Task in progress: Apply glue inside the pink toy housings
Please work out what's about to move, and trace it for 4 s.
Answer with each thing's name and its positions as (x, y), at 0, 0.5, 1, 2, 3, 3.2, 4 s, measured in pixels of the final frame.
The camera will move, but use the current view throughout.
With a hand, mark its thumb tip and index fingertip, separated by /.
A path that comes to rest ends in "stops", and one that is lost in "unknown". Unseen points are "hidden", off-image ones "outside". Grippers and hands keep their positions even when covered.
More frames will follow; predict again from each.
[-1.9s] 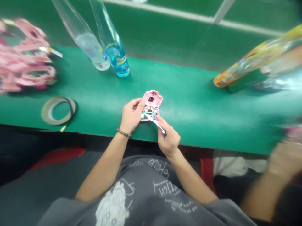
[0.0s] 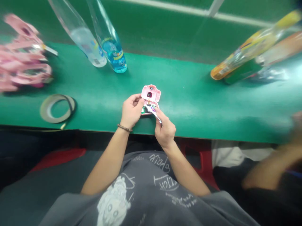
white glue tube: (154, 114) (162, 112) (163, 112) (163, 113) (162, 98) (160, 101) (157, 102)
right hand: (158, 120)/(155, 111) (166, 117)/(166, 110) (166, 118)/(166, 110) (166, 118)/(165, 110) (162, 98)/(161, 97) (161, 98)/(159, 98) (159, 102)/(155, 101)

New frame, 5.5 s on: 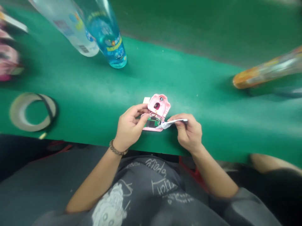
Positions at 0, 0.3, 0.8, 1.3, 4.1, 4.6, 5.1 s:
white glue tube: (173, 122) (174, 122) (193, 109) (225, 131) (110, 94) outside (11, 63)
open pink toy camera housing: (156, 114) (156, 113) (158, 113) (175, 113) hidden hidden hidden
left hand: (150, 115)/(150, 106) (150, 115)/(150, 105) (154, 106)/(152, 104) (173, 105)/(169, 105) unknown
right hand: (176, 122)/(172, 121) (178, 121)/(175, 120) (200, 107)/(197, 106) (236, 131)/(231, 128) (107, 89)/(113, 86) outside outside/(10, 54)

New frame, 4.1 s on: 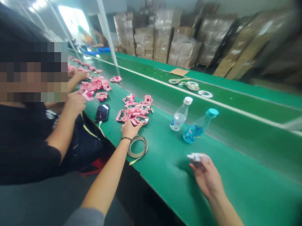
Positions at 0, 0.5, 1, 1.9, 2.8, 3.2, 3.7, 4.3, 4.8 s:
white glue tube: (197, 158) (148, 117) (154, 123) (180, 143) (299, 211) (273, 196) (267, 194) stops
open pink toy camera housing: hidden (139, 120) (142, 125) (171, 136) (245, 192) (250, 195) stops
right hand: (200, 155)/(200, 153) (149, 115)/(149, 114) (155, 119)/(156, 120) (185, 139)/(185, 141) outside (288, 202)/(273, 195) (283, 200)/(269, 193) (282, 201)/(269, 193) (284, 201)/(271, 195)

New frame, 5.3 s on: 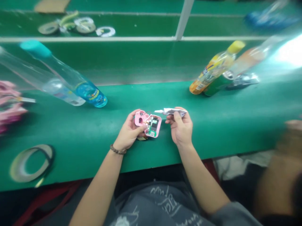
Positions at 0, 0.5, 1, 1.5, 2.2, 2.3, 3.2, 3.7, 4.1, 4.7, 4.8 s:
white glue tube: (172, 112) (169, 123) (166, 126) (165, 126) (165, 127) (165, 127) (172, 119) (169, 120) (168, 120) (173, 120) (179, 119)
right hand: (175, 113)/(175, 111) (173, 121)/(172, 121) (170, 125)/(168, 124) (168, 126)/(167, 123) (168, 127)/(166, 123) (168, 127)/(165, 123) (176, 119)/(174, 117) (172, 121)/(170, 117) (170, 120)/(168, 117) (178, 119)/(177, 118) (182, 118)/(181, 118)

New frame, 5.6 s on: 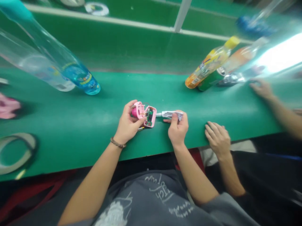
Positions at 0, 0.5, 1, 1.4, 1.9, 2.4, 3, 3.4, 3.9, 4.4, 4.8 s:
white glue tube: (171, 115) (164, 114) (161, 116) (169, 117) (163, 119) (162, 121) (185, 116) (210, 136) (212, 141) (157, 123) (11, 103)
open pink toy camera housing: (144, 114) (142, 113) (139, 115) (140, 114) (141, 113) (139, 114) (143, 115) (173, 111) (204, 107) (184, 117) hidden
right hand: (174, 113)/(173, 112) (167, 115)/(165, 111) (166, 117)/(161, 114) (172, 117)/(171, 115) (166, 120)/(164, 117) (166, 120)/(163, 118) (191, 115)/(191, 115) (217, 135)/(216, 130) (215, 138)/(225, 132) (159, 122)/(164, 119) (5, 97)/(15, 97)

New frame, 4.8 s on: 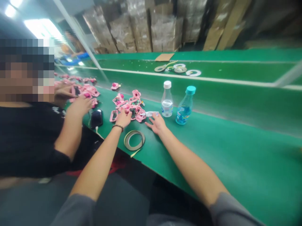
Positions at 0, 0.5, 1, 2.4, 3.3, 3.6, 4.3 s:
white glue tube: (152, 114) (152, 115) (209, 136) (260, 158) (253, 159) (252, 159) (247, 159)
open pink toy camera housing: (137, 114) (141, 120) (182, 138) (207, 152) (208, 151) (210, 152) (211, 152)
left hand: (132, 113)/(129, 112) (136, 117)/(133, 113) (170, 134)/(174, 132) (205, 147)/(215, 140) (208, 154)/(216, 143) (221, 155)/(218, 144) (222, 155)/(216, 142)
right hand: (153, 111)/(154, 112) (152, 113)/(153, 113) (214, 132)/(212, 134) (264, 156)/(264, 156) (264, 161)/(259, 158) (261, 161)/(257, 158) (257, 165)/(250, 159)

